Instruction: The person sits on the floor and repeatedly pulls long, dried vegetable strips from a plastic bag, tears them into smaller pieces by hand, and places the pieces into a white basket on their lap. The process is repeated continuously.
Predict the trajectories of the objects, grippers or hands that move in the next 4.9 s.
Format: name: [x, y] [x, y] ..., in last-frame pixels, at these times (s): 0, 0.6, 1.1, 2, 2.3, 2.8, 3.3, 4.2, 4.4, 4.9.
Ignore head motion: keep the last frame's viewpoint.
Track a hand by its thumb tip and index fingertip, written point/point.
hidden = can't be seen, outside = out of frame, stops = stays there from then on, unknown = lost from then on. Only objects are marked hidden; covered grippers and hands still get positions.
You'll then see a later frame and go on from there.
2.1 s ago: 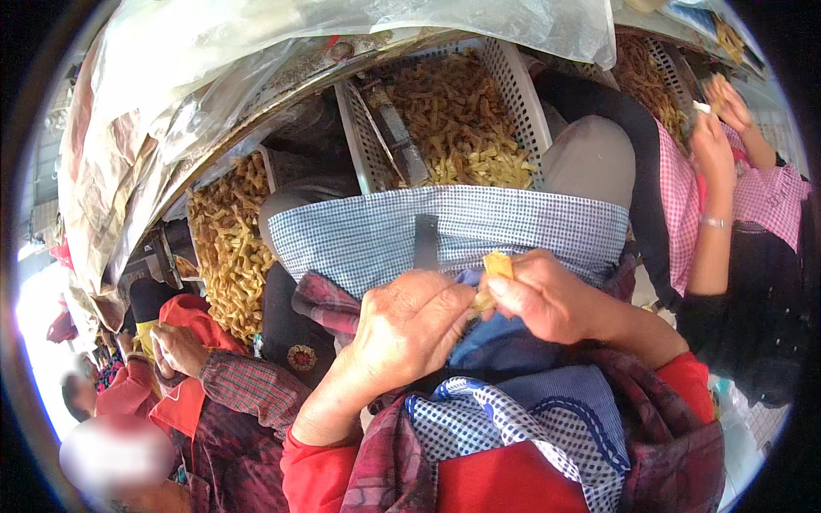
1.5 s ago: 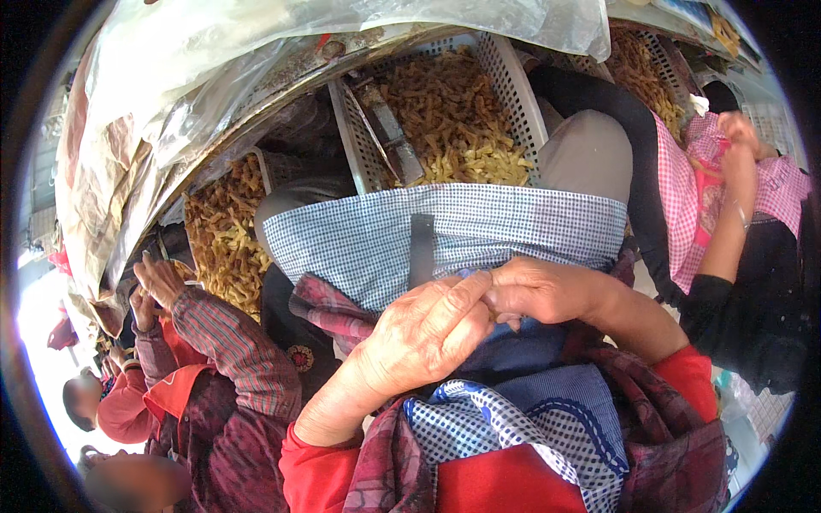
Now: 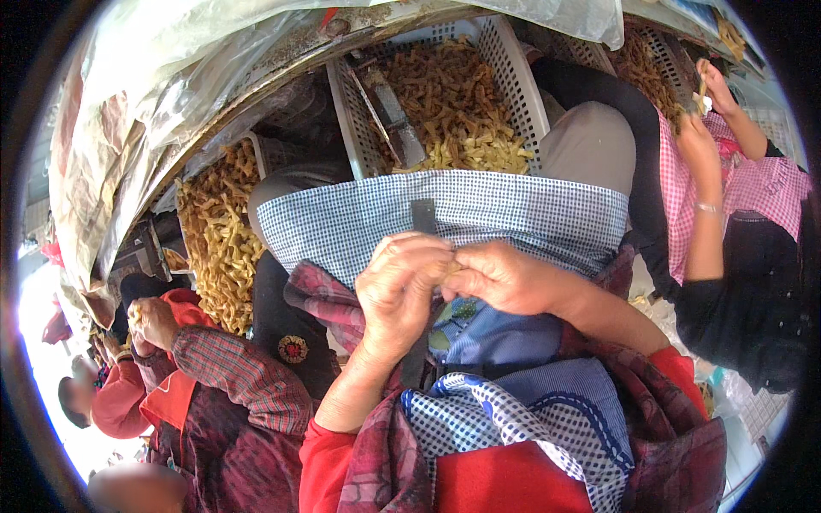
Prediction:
short yellow dried strip: [453, 268] [476, 306] [374, 103] [420, 215] stops
left hand: [441, 261]/[440, 251] [448, 315]/[446, 304] [332, 109]/[332, 118] [284, 183]/[279, 170] [221, 1]/outside unknown
right hand: [444, 287]/[447, 291] [491, 319]/[506, 307] [405, 83]/[410, 79] [539, 497]/outside [611, 209]/[608, 185] [651, 82]/[657, 57] unknown

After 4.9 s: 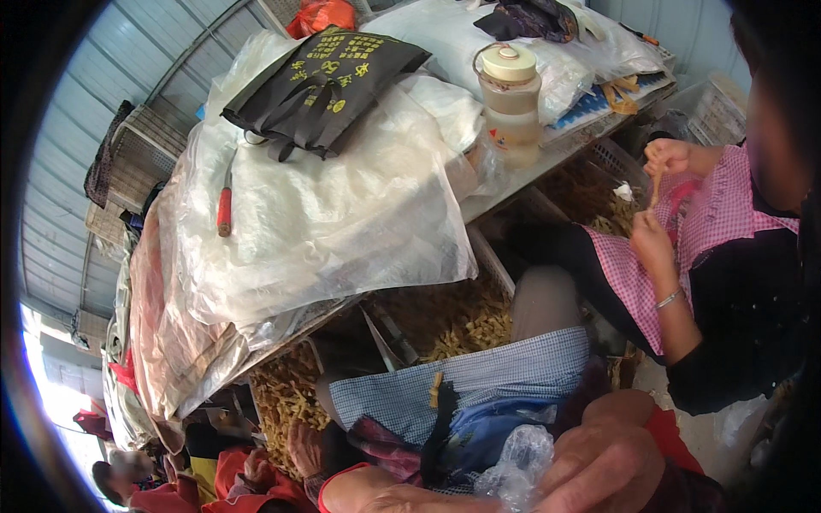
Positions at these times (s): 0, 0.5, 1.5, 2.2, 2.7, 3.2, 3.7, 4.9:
pastry in clear plastic wrap: [516, 472] [485, 416] [380, 120] stops
translucent plastic cover sheet: [340, 224] [340, 224] [340, 224] [374, 193] [326, 200] [341, 184] [331, 210] [342, 219]
long yellow dried strip: hidden hidden hidden hidden hidden [399, 211] hidden [526, 382]
left hand: [483, 433]/[481, 373] [453, 430]/[458, 365] [315, 357]/[300, 336] [350, 206]/[358, 187] [366, 265]/[372, 226] [366, 242]/[382, 216] [388, 314]/[394, 300] [438, 256]/[460, 258]
right hand: outside [501, 471]/[461, 374] [442, 158]/[412, 135] [407, 151]/[391, 124] [381, 161]/[376, 155] [402, 184]/[380, 176] [369, 209]/[380, 194] [577, 440]/[592, 441]

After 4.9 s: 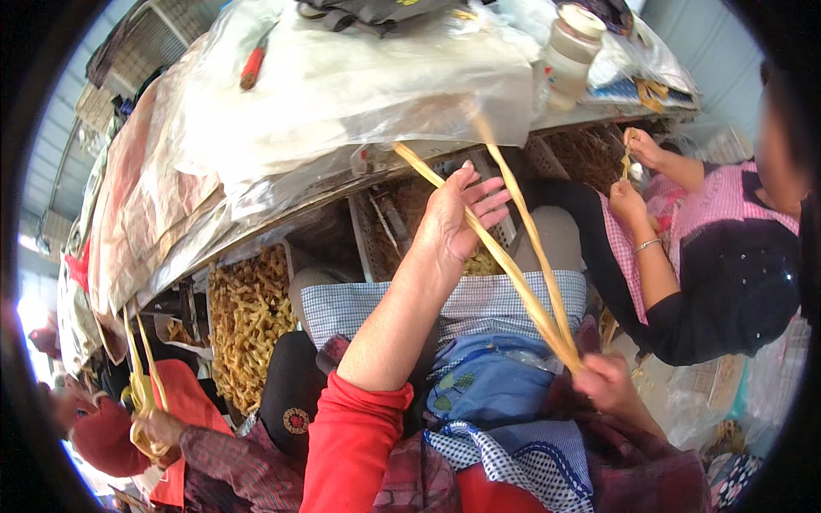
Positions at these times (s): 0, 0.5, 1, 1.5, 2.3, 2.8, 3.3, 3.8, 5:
long yellow dried strip: [532, 305] [487, 339] [502, 302] [473, 286] [464, 271] [454, 302] [456, 309] [463, 314] [448, 306]
left hand: [464, 162]/[479, 175] [435, 280]/[447, 273] [358, 356]/[341, 335] [483, 335]/[486, 325] [477, 295]/[476, 296] [477, 315]/[462, 298] [464, 320]/[469, 318] [452, 321]/[448, 321] [494, 312]/[496, 322]
right hand: [573, 380]/[586, 384] [555, 302]/[557, 266] [633, 212]/[631, 214] [531, 323]/[541, 319] [502, 293]/[499, 287] [477, 328]/[472, 297] [482, 304]/[466, 297] [503, 298]/[502, 321] [503, 379]/[468, 341]

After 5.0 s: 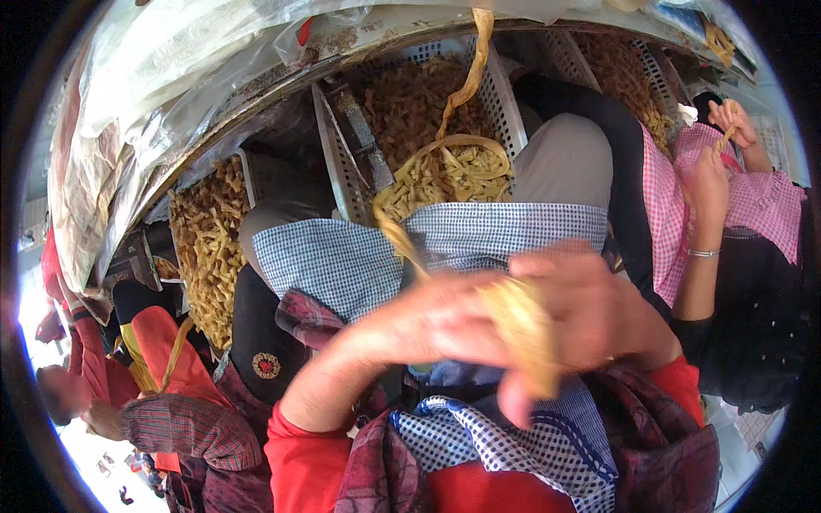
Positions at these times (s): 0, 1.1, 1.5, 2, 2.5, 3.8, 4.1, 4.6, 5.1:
long yellow dried strip: [430, 272] [369, 201] [349, 223] [411, 280] [414, 227] [380, 212] [437, 295] [417, 228] [421, 237]
left hand: [498, 285]/[498, 292] [352, 221]/[364, 227] [343, 250]/[344, 254] [408, 231]/[396, 252] [420, 261]/[406, 257] [431, 289]/[419, 275] [398, 256]/[377, 262] [435, 264]/[412, 241] [424, 267]/[425, 284]
right hand: [494, 402]/[453, 347] [440, 141]/[427, 144] [418, 193]/[420, 131] [537, 424]/[446, 369] [419, 260]/[410, 230] [393, 319]/[385, 236] [518, 366]/[487, 321] [418, 258]/[420, 233] [501, 124]/[487, 169]

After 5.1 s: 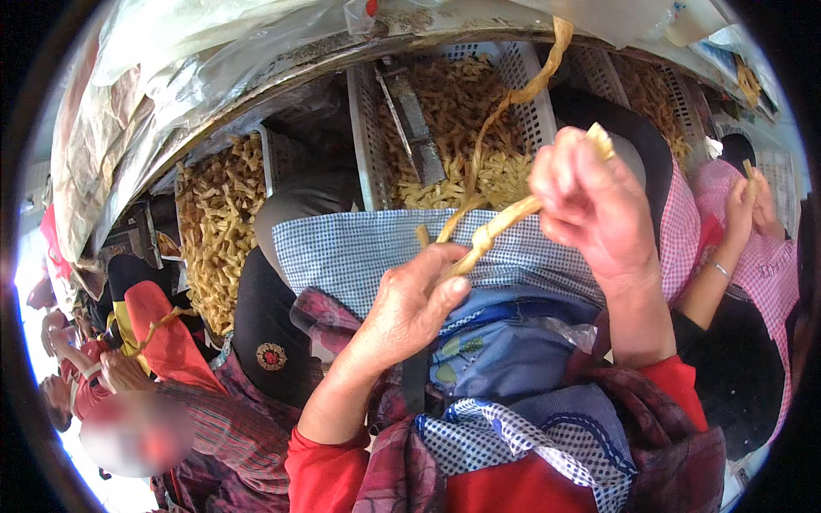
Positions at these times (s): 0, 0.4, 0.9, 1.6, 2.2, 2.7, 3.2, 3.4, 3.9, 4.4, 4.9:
long yellow dried strip: [477, 241] [386, 132] [464, 267] [486, 227] [479, 255] [389, 121] [393, 253] [439, 230] [475, 219] [479, 240] [415, 141]
left hand: [469, 273]/[461, 289] [373, 147]/[384, 156] [503, 328]/[473, 332] [503, 281]/[477, 230] [486, 277]/[471, 259] [369, 136]/[359, 155] [500, 301]/[479, 294] [507, 323]/[468, 320] [501, 276]/[477, 235] [485, 274]/[469, 256] [390, 162]/[384, 172]
right hand: [584, 139]/[565, 182] [444, 84]/[442, 84] [536, 233]/[558, 188] [471, 263]/[473, 222] [583, 182]/[558, 202] [460, 75]/[444, 85] [459, 344]/[450, 250] [550, 246]/[561, 198] [475, 260]/[466, 214] [615, 181]/[575, 192] [481, 102]/[454, 107]

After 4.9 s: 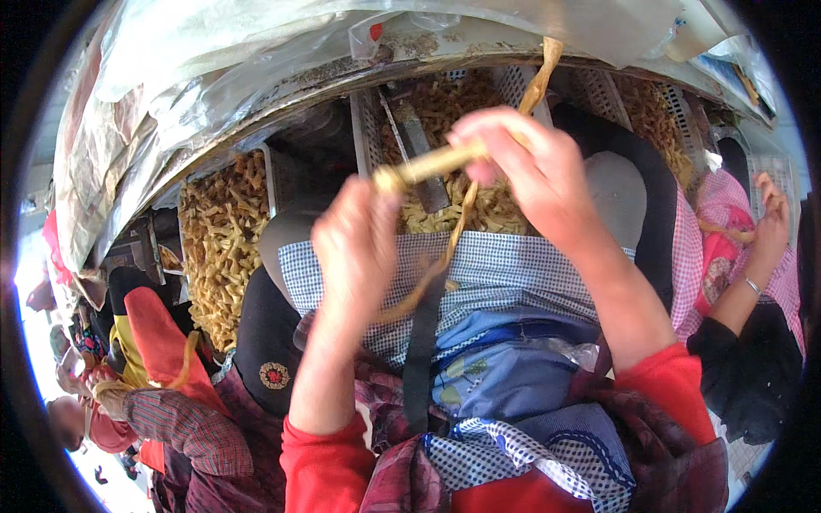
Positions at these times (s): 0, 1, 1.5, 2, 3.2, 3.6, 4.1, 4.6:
long yellow dried strip: [417, 169] [520, 327] [489, 228] [448, 253] [533, 234] [486, 210] [456, 217] [421, 156]
left hand: [392, 191]/[386, 199] [533, 338]/[532, 337] [455, 254]/[482, 282] [442, 275]/[445, 279] [525, 318]/[539, 331] [454, 239]/[479, 264] [504, 289]/[494, 271] [385, 195]/[391, 210]
right hand: [485, 130]/[456, 133] [509, 393]/[471, 334] [485, 292]/[490, 268] [546, 171]/[524, 190] [503, 387]/[479, 330] [494, 279]/[504, 254] [588, 219]/[554, 227] [442, 152]/[448, 129]

